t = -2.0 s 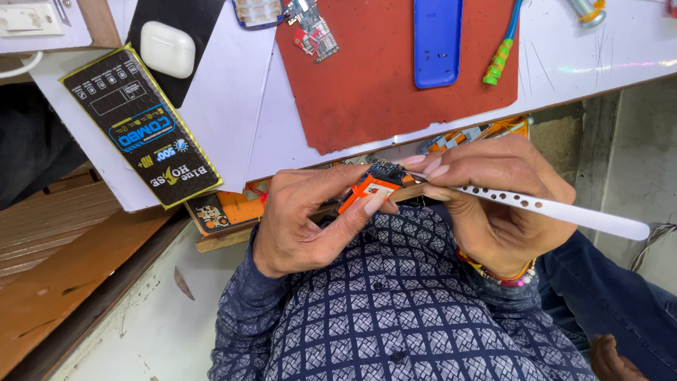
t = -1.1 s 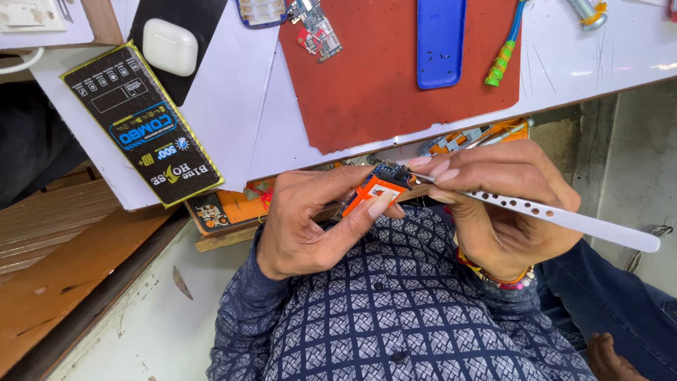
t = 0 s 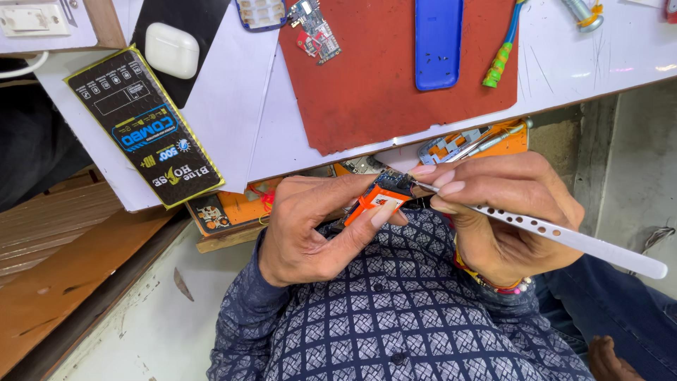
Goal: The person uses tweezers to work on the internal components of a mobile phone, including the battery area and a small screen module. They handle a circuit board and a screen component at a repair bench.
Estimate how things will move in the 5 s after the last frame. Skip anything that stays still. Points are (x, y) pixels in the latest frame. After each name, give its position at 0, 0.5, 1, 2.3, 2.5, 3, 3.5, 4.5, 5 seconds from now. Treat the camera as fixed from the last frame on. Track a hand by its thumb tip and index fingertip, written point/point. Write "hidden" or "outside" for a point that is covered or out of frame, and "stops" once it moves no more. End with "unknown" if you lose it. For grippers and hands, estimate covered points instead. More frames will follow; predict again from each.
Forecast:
metal tweezers: (544, 228) (542, 229) (543, 230) (544, 227) (544, 227) (543, 226) (541, 223) (539, 216) (478, 184)
left hand: (387, 211)/(399, 181) (388, 211)/(398, 184) (387, 210)/(401, 181) (388, 210)/(402, 181) (388, 209)/(400, 183) (389, 210)/(400, 186) (387, 209)/(400, 183) (365, 195)/(396, 180) (358, 193)/(393, 208)
right hand: (442, 194)/(459, 183) (439, 190)/(459, 181) (438, 192)/(456, 183) (439, 193)/(459, 180) (439, 194)/(458, 182) (442, 193)/(459, 182) (443, 188)/(455, 180) (438, 196)/(460, 180) (432, 167)/(433, 150)

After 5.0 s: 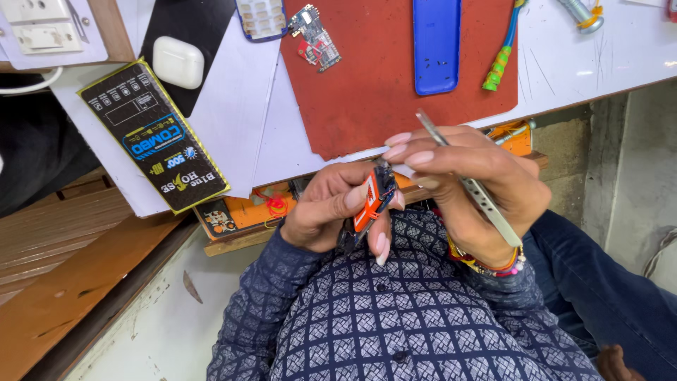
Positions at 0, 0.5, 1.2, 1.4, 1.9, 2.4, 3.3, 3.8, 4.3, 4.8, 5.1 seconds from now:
phone circuit board with orange battery and screen: (370, 204) (364, 211) (379, 186) (427, 241) (482, 314) (433, 224) (348, 181) (348, 178) (353, 179) (353, 177) (347, 177)
metal tweezers: (470, 182) (452, 167) (455, 165) (485, 253) (521, 300) (470, 265) (506, 176) (482, 177) (479, 177) (475, 189) (466, 198)
left hand: (354, 193)/(391, 208) (354, 187)/(407, 211) (355, 154)/(406, 181) (415, 217)/(446, 240) (475, 288)/(487, 317) (417, 225)/(439, 219) (309, 147)/(393, 157) (315, 162)/(387, 162) (320, 166)/(388, 170) (321, 164)/(386, 169) (313, 154)/(377, 175)
right hand: (425, 166)/(425, 150) (399, 175)/(407, 157) (419, 156)/(420, 143) (457, 240)/(463, 217) (504, 301)/(501, 285) (458, 237)/(466, 229) (443, 168)/(438, 143) (416, 163)/(429, 147) (412, 162)/(422, 148) (409, 174)/(412, 166) (399, 181)/(403, 180)

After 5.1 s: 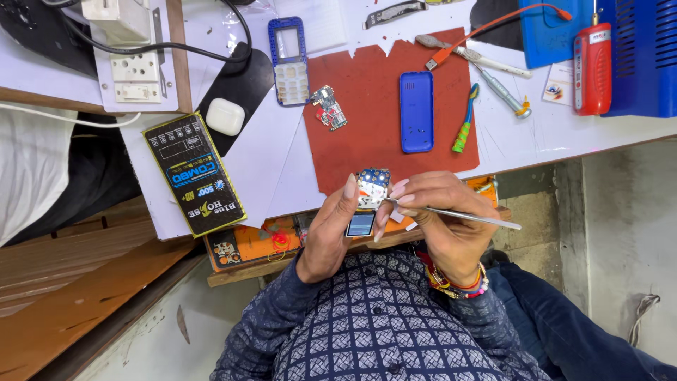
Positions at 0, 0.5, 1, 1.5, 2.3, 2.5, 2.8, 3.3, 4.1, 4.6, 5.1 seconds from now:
phone circuit board with orange battery and screen: (368, 199) (375, 192) (382, 199) (384, 198) (368, 164) (366, 159) (366, 157) (364, 153) (355, 145) stops
metal tweezers: (453, 213) (452, 215) (467, 206) (468, 205) (483, 198) (475, 199) (475, 197) (452, 194) (431, 191) stops
left hand: (346, 180)/(389, 200) (363, 192)/(388, 193) (393, 210)/(380, 177) (398, 213)/(379, 169) (368, 181)/(365, 132) (361, 175)/(366, 128) (365, 175)/(369, 128) (371, 180)/(369, 152) (366, 172)/(369, 159) stops
right hand: (405, 202)/(409, 200) (407, 206)/(405, 202) (410, 205)/(419, 198) (411, 203)/(420, 194) (432, 191)/(441, 178) (428, 193)/(434, 181) (431, 193)/(436, 181) (420, 186)/(423, 173) (403, 177)/(407, 170) (399, 177)/(403, 169) (397, 175)/(402, 167)

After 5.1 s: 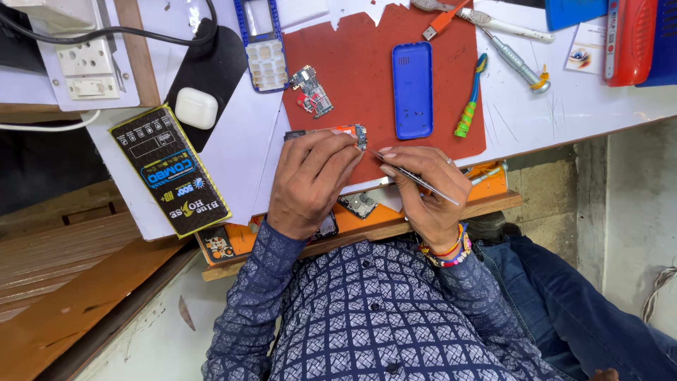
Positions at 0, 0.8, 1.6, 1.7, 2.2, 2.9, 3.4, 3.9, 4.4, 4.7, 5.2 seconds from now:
phone circuit board with orange battery and screen: (338, 131) (337, 133) (336, 133) (336, 133) (336, 132) (343, 146) (332, 151) (345, 158) (351, 175) (370, 178) (372, 186)
metal tweezers: (419, 181) (414, 176) (414, 175) (415, 174) (414, 172) (427, 171) (421, 201) (405, 205) (416, 209) (441, 192) (432, 186)
left hand: (355, 160)/(354, 146) (355, 161)/(353, 147) (353, 161)/(354, 147) (353, 161)/(353, 147) (355, 162)/(354, 148) (343, 165)/(344, 128) (312, 154)/(326, 116) (320, 158)/(344, 129) (331, 172)/(351, 135) (369, 197)/(359, 151) (381, 192)/(365, 156)
right hand: (388, 165)/(392, 157) (389, 163)/(387, 153) (388, 161)/(386, 152) (387, 161)/(387, 152) (386, 161)/(386, 149) (396, 166)/(400, 156) (386, 191)/(401, 165) (358, 208)/(382, 178) (377, 209)/(395, 183) (404, 197)/(420, 154) (397, 186)/(413, 146)

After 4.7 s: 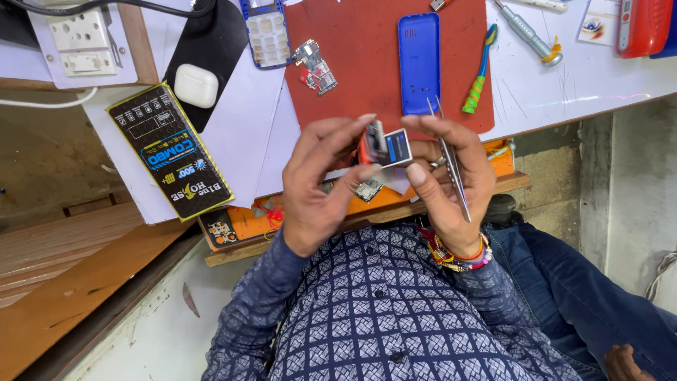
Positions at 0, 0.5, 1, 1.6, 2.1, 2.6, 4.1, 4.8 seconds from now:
phone circuit board with orange battery and screen: (377, 148) (379, 158) (384, 164) (380, 167) (381, 169) (379, 172) (363, 183) (359, 185)
metal tweezers: (451, 162) (441, 157) (446, 159) (480, 183) (467, 190) (463, 195) (447, 237) (449, 233)
left hand: (376, 168)/(365, 119) (388, 164)/(371, 126) (383, 174)/(372, 141) (379, 175)/(374, 138) (383, 180)/(383, 141) (382, 182)/(381, 143) (375, 197)/(380, 163) (365, 200)/(372, 162)
right hand: (412, 168)/(429, 123) (404, 158)/(421, 115) (421, 152)/(429, 118) (440, 171)/(456, 158) (429, 174)/(452, 163) (426, 176)/(448, 167) (417, 198)/(429, 204) (414, 199)/(428, 201)

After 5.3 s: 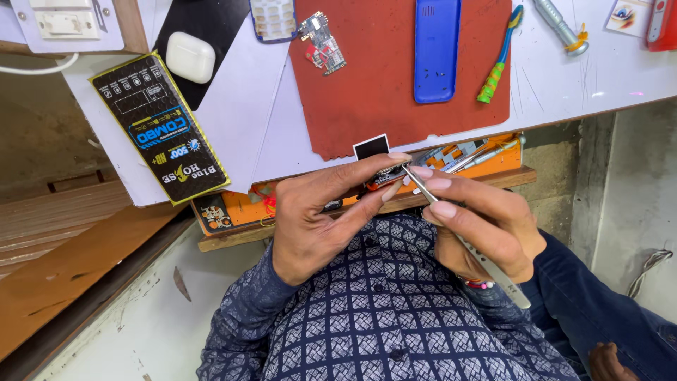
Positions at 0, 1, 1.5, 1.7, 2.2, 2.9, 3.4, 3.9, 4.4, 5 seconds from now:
phone circuit board with orange battery and screen: (377, 179) (381, 183) (388, 192) (402, 223) (407, 241) (412, 242) stops
metal tweezers: (465, 239) (452, 255) (439, 268) (447, 297) (451, 315) stops
left hand: (381, 195)/(392, 155) (389, 200)/(400, 162) (399, 230)/(417, 203) (400, 272)/(430, 252) (418, 281)/(439, 270) (418, 287)/(448, 274) (415, 289)/(444, 275) stops
right hand: (438, 200)/(448, 205) (419, 222)/(434, 222) (423, 266)/(448, 273) (426, 303)/(462, 297) (436, 313)/(458, 323) (439, 315)/(462, 326) (435, 311)/(458, 319) (432, 314)/(457, 320) (437, 307)/(456, 316) (438, 308)/(454, 321)

